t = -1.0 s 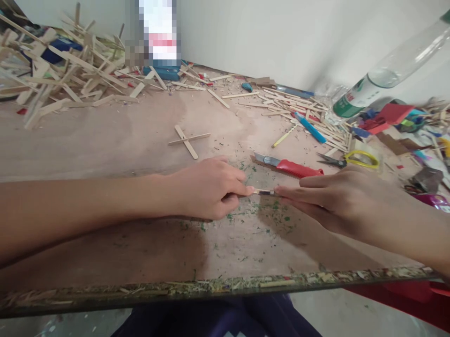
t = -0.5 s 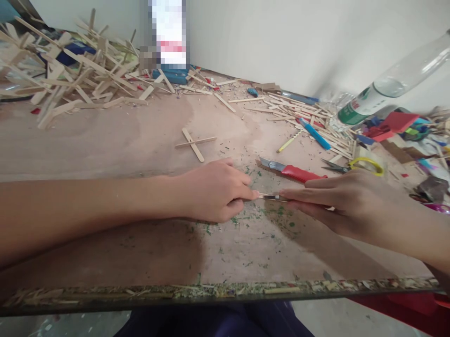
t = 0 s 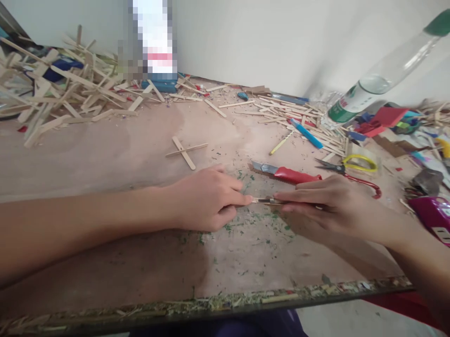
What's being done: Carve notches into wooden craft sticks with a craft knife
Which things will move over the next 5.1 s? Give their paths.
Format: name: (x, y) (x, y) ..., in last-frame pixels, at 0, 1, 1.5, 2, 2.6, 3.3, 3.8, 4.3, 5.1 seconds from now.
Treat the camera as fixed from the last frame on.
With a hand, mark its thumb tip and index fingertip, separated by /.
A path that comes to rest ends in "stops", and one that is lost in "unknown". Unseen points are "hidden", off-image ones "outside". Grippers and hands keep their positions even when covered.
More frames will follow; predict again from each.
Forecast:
wooden-handled carving knife: (283, 202) (312, 166) (310, 161) (331, 180) (315, 187) (307, 185) (319, 173) (310, 179) (288, 182)
flat wooden craft stick: (259, 201) (259, 207) hidden hidden (251, 213) (245, 219) (251, 183) (256, 203) (257, 197)
left hand: (234, 200)/(253, 206) (224, 203)/(261, 208) unknown
right hand: (285, 210)/(269, 201) (311, 171)/(322, 171) (304, 117)/(308, 148) (341, 150)/(308, 184) (325, 139)/(321, 185) (326, 143)/(322, 186) (365, 116)/(352, 170) (355, 114)/(341, 179) (300, 147)/(320, 189)

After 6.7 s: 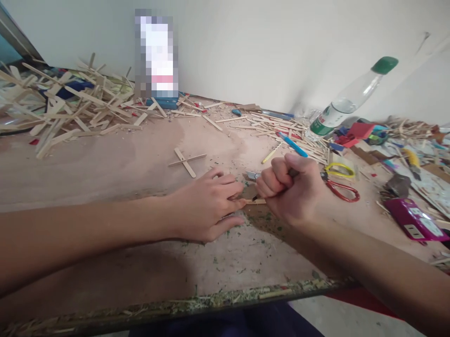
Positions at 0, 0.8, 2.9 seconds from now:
wooden-handled carving knife: (273, 186) (272, 183) (285, 194)
flat wooden craft stick: (252, 201) (255, 202) (250, 212)
left hand: (242, 220)/(242, 208) (246, 224)/(241, 209) (237, 207)/(240, 216)
right hand: (279, 156)/(294, 186) (265, 184)/(278, 196) (275, 195)/(274, 201)

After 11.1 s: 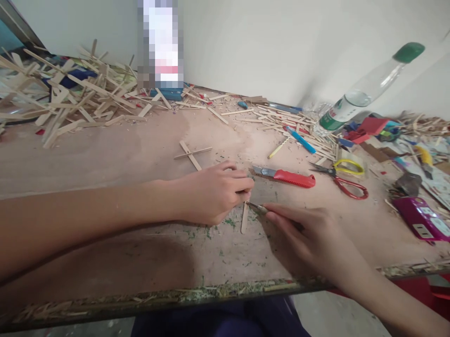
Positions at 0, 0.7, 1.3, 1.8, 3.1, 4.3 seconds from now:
wooden-handled carving knife: (278, 217) (293, 210) (278, 211) (280, 211) (277, 211) (289, 218)
flat wooden craft stick: (245, 213) (244, 215) (254, 204) stops
left hand: (235, 200)/(243, 202) (237, 195)/(237, 201) (245, 198)/(243, 208) (245, 198)/(245, 205) (246, 199)/(245, 207) (259, 230)/(254, 191)
right hand: (269, 214)/(261, 219) (286, 207)/(275, 203) (283, 214)/(266, 205) (281, 210)/(264, 204) (279, 215)/(263, 203) (285, 215)/(269, 207)

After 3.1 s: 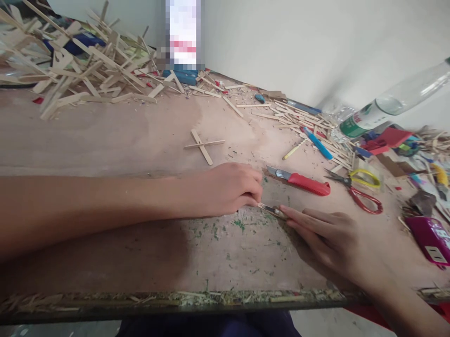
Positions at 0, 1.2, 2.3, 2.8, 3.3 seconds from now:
wooden-handled carving knife: (290, 218) (303, 227) (293, 227) hidden hidden
flat wooden craft stick: (262, 207) (263, 209) (260, 210) (261, 211) (274, 225)
left hand: (257, 201)/(255, 209) (270, 236)/(265, 193) (266, 236)/(265, 194) (267, 238)/(269, 194) (254, 211)/(246, 218)

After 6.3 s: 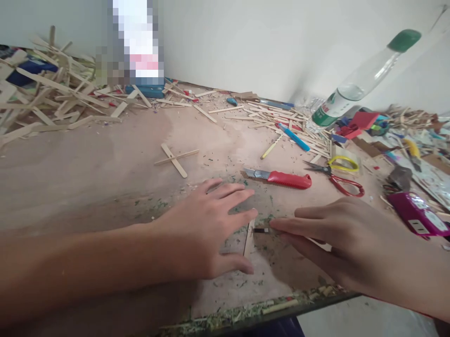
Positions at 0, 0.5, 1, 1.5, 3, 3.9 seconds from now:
wooden-handled carving knife: (290, 234) (310, 206) (376, 203) (319, 171) (311, 183) (302, 188)
flat wooden craft stick: (249, 239) (254, 220) (252, 256) (270, 205) stops
left hand: (255, 269)/(256, 214) (241, 238)/(232, 235) (231, 238)/(235, 245) (261, 204)/(256, 212) (259, 204)/(248, 209) (259, 206)/(249, 209)
right hand: (292, 238)/(275, 239) (300, 211)/(293, 209) (375, 162)/(352, 216) (339, 137)/(343, 167) (339, 124)/(338, 185) (311, 143)/(325, 193)

